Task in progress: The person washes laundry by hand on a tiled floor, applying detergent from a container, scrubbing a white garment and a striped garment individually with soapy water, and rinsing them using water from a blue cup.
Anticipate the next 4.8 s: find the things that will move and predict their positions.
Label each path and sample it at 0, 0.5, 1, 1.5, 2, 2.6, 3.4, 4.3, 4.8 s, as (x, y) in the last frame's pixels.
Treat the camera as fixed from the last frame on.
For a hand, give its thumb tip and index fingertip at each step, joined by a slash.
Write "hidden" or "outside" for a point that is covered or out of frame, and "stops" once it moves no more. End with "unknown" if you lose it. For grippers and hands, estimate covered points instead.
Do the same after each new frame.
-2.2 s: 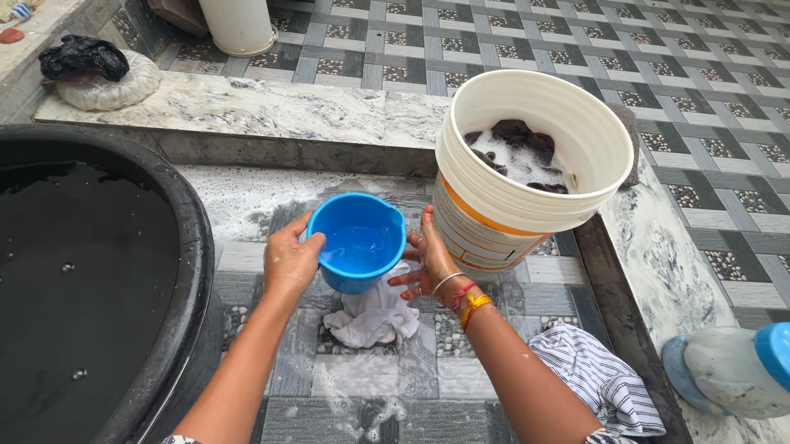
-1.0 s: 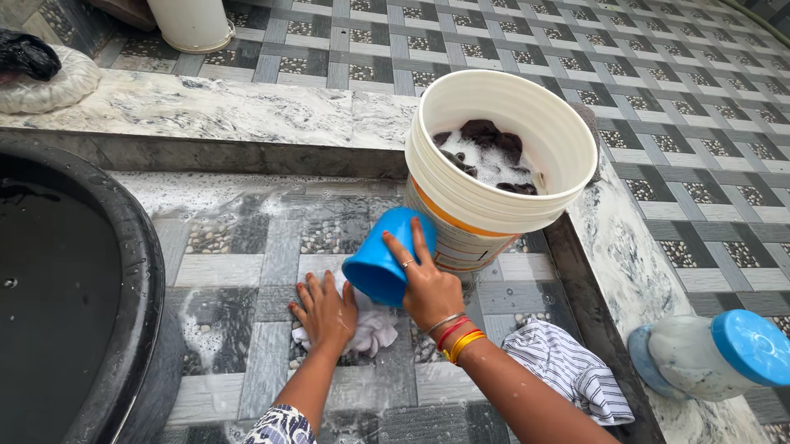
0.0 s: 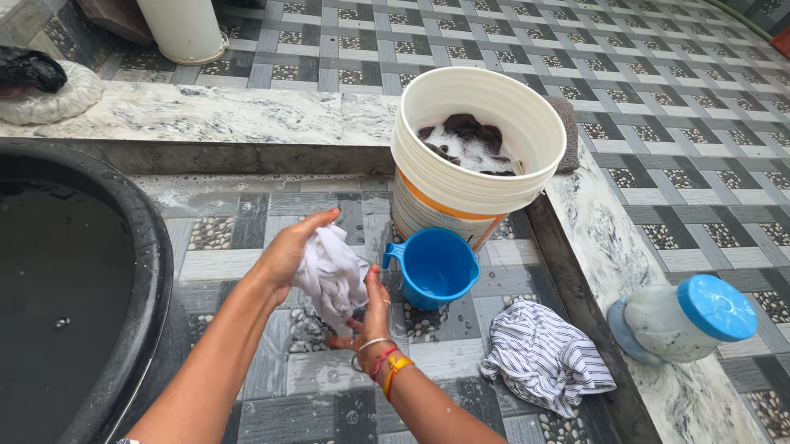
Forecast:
white garment: (332, 275) (313, 297) (313, 300) (307, 290) (312, 290) (317, 290) hidden (342, 307) (328, 309)
left hand: (329, 213)/(345, 230) (276, 272)/(269, 270) (312, 278)/(308, 282) (299, 274)/(298, 273) (292, 243)/(290, 247) (299, 263)/(294, 269) (307, 270)/(305, 276) (321, 278)/(319, 277) (296, 278)/(291, 296)
right hand: (378, 276)/(366, 288) (351, 259)/(370, 263) (316, 277)/(321, 278) (309, 263)/(315, 265) (304, 235)/(312, 237) (319, 257)/(324, 256) (312, 272)/(314, 268) (359, 259)/(349, 277) (361, 255)/(371, 264)

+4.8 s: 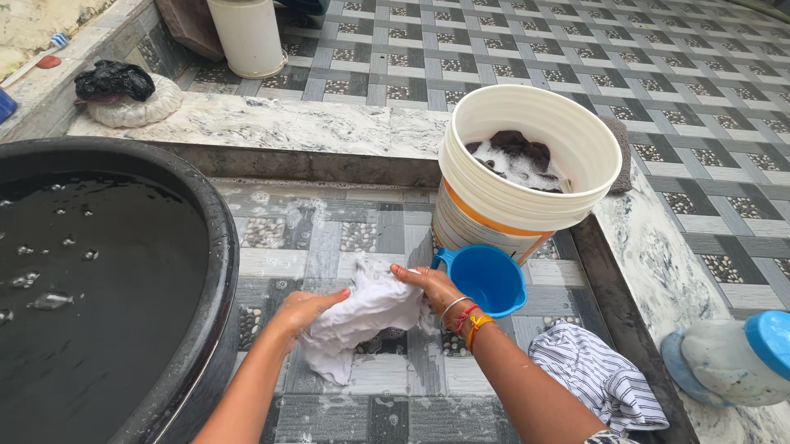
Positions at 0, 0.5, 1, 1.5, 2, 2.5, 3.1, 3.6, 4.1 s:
blue plastic mug: (484, 281) (484, 281) (484, 281) (478, 288) (436, 245) (63, 183) (107, 283) (87, 286) (174, 203)
white garment: (362, 316) (371, 283) (366, 263) (353, 308) stops
left hand: (335, 282)/(327, 300) (329, 239)/(316, 233) (313, 214)/(313, 209) (423, 286)/(432, 259) (412, 277)/(418, 241) (59, 244)/(45, 201) (96, 337)/(95, 307) (90, 307)/(51, 306) (163, 221)/(132, 228)
right hand: (399, 264)/(406, 275) (408, 285)/(399, 260) (416, 226)/(416, 226) (507, 274)/(505, 257) (471, 232)/(469, 216) (183, 167)/(166, 146) (193, 231)/(168, 217) (199, 221)/(186, 199) (288, 175)/(276, 172)

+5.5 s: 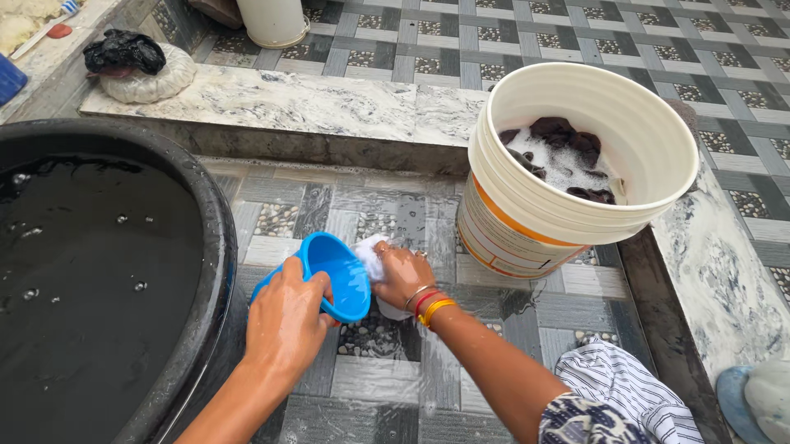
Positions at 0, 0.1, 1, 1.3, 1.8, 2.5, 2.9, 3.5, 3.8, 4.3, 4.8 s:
blue plastic mug: (330, 277) (333, 270) (406, 307) (425, 288) (476, 279) (488, 288) stops
white garment: (383, 271) (390, 274) (365, 243) (370, 246) (384, 272) (369, 267) (357, 265) (333, 289) (338, 303) (333, 273) (348, 277)
left hand: (330, 320)/(323, 296) (334, 314)/(321, 290) (408, 283)/(406, 245) (395, 284)/(397, 243) (387, 277)/(373, 257) (362, 245)/(358, 214) (322, 240)/(345, 233) (318, 237)/(368, 245) (345, 254)/(383, 264) (318, 257)/(354, 250) (326, 261)/(349, 262)
right hand: (369, 291)/(376, 251) (373, 292)/(374, 239) (416, 234)/(424, 279) (452, 283)/(467, 276) (509, 318)/(504, 300) (385, 219)/(367, 228) (371, 236)/(375, 247) (323, 342)/(323, 270) (333, 368)/(299, 298) (309, 254)/(320, 254) (372, 222)/(354, 258)

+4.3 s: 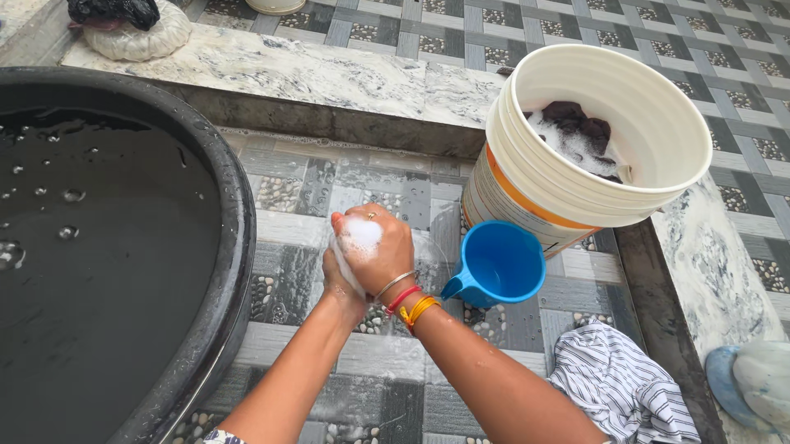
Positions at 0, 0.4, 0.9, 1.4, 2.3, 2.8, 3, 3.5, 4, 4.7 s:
blue plastic mug: (500, 264) (500, 264) (500, 264) (500, 264) (476, 246) (92, 54) outside (41, 279) (108, 251) (381, 278)
white garment: (357, 244) (367, 250) (365, 264) (383, 266) (372, 312) (372, 312) (372, 312) (372, 312) (372, 312) (408, 297)
left hand: (332, 229)/(369, 223) (338, 234)/(360, 236) (332, 236)/(354, 222) (327, 229)/(334, 229) (470, 280)/(462, 241) (130, 173)/(101, 143) (3, 256)/(15, 228) (109, 295)/(103, 269) (121, 266)/(81, 258) (378, 302)/(366, 279)
right hand: (335, 223)/(344, 224) (393, 193)/(373, 230) (380, 238)/(363, 249) (421, 263)/(421, 252) (486, 263)/(469, 246) (272, 180)/(276, 72) (190, 220)/(129, 163) (199, 212)/(169, 168) (265, 148)/(240, 138) (393, 257)/(393, 240)

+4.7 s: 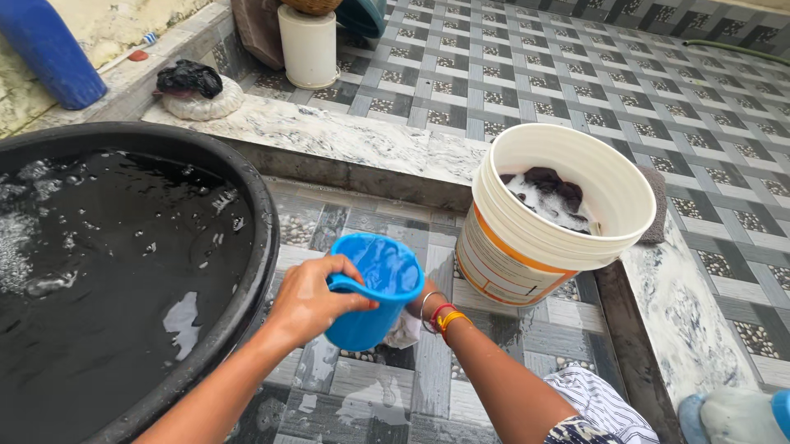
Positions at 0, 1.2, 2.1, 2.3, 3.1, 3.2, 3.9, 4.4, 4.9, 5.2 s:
blue plastic mug: (372, 289) (371, 274) (463, 329) (477, 327) (515, 319) stops
white garment: (404, 328) (415, 331) (372, 306) (395, 317) (407, 328) (403, 319) (375, 293) (364, 314) (368, 284) (381, 280)
left hand: (368, 306)/(360, 288) (368, 294)/(357, 278) (417, 299)/(402, 285) (424, 325)/(395, 285) (398, 311)/(396, 303) (398, 298)/(396, 288) (355, 271)/(383, 269) (361, 277)/(391, 292) (354, 264)/(383, 272) (364, 267)/(386, 276)
right hand: (393, 291)/(394, 276) (387, 323)/(406, 254) (471, 311)/(467, 297) (482, 345)/(511, 301) (445, 286)/(416, 303) (435, 273)/(403, 284) (399, 275)/(423, 243) (349, 360)/(333, 311) (350, 258)/(362, 262) (386, 244)/(383, 255)

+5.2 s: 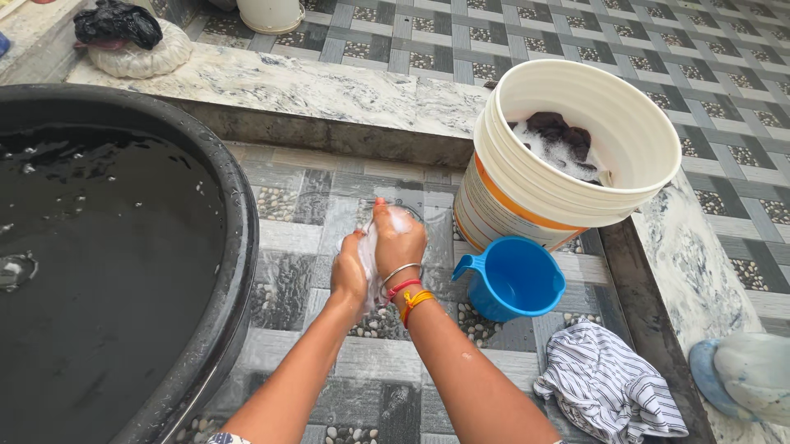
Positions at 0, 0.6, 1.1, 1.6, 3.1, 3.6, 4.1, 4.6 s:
white garment: (377, 247) (378, 258) (374, 267) (383, 315) (513, 212) (733, 263) (731, 272) (718, 286)
left hand: (354, 232)/(379, 238) (343, 221)/(338, 214) (345, 223)/(391, 222) (370, 244)/(425, 281) (561, 211)/(508, 165) (789, 294)/(726, 232) (753, 299)/(744, 224) (675, 376)/(672, 308)
right hand: (378, 204)/(376, 217) (375, 240)/(371, 230) (377, 242)/(379, 227) (392, 372)/(358, 347) (573, 182)/(540, 177) (788, 251)/(750, 247) (760, 277)/(750, 253) (670, 291)/(666, 265)

